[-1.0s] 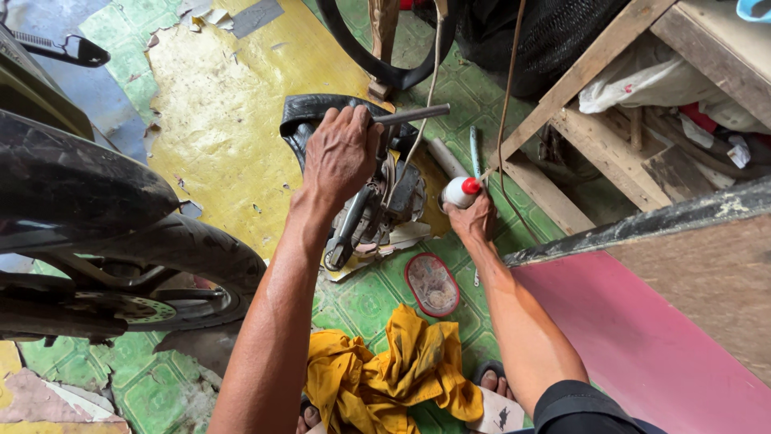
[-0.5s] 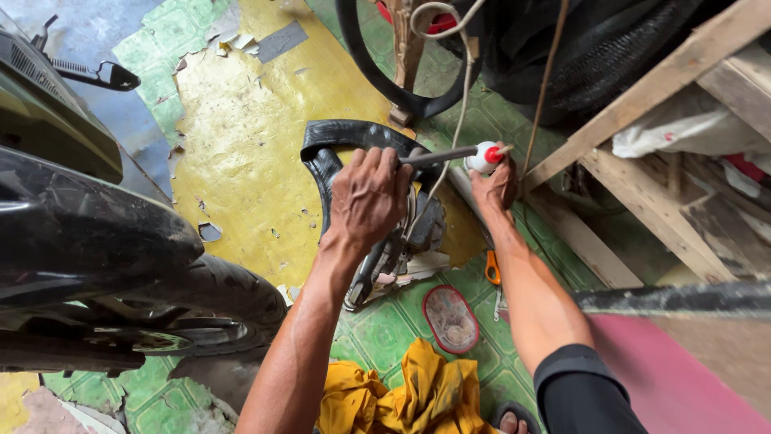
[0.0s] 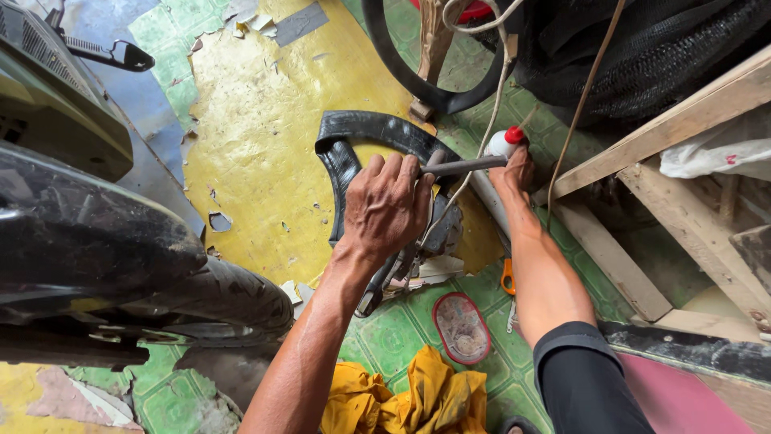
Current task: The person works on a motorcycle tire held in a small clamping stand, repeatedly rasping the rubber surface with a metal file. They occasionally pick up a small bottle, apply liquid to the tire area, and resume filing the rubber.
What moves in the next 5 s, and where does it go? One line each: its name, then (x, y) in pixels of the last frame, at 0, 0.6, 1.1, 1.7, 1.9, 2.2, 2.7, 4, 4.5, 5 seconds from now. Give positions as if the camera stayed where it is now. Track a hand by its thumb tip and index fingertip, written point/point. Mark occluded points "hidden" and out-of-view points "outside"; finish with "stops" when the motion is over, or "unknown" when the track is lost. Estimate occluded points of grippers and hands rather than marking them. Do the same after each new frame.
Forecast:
white bottle with red cap: (504, 145) (514, 198) stops
red-rimmed oval container: (463, 328) (463, 328) (463, 328) (461, 332) (464, 335) (445, 344) (421, 381) stops
left hand: (430, 177)/(415, 173) (428, 160)/(408, 163) (424, 158)/(407, 154) (428, 161)/(412, 155) (427, 160)/(411, 154) (426, 161)/(409, 157) (424, 160)/(406, 158) (429, 162)/(395, 171) stops
right hand: (491, 142)/(507, 143) (541, 88)/(520, 93) (511, 161)/(507, 158) (447, 321)/(451, 273) (451, 314)/(456, 285) (415, 326)/(422, 312) (412, 277)/(421, 277) (436, 110)/(444, 142) stops

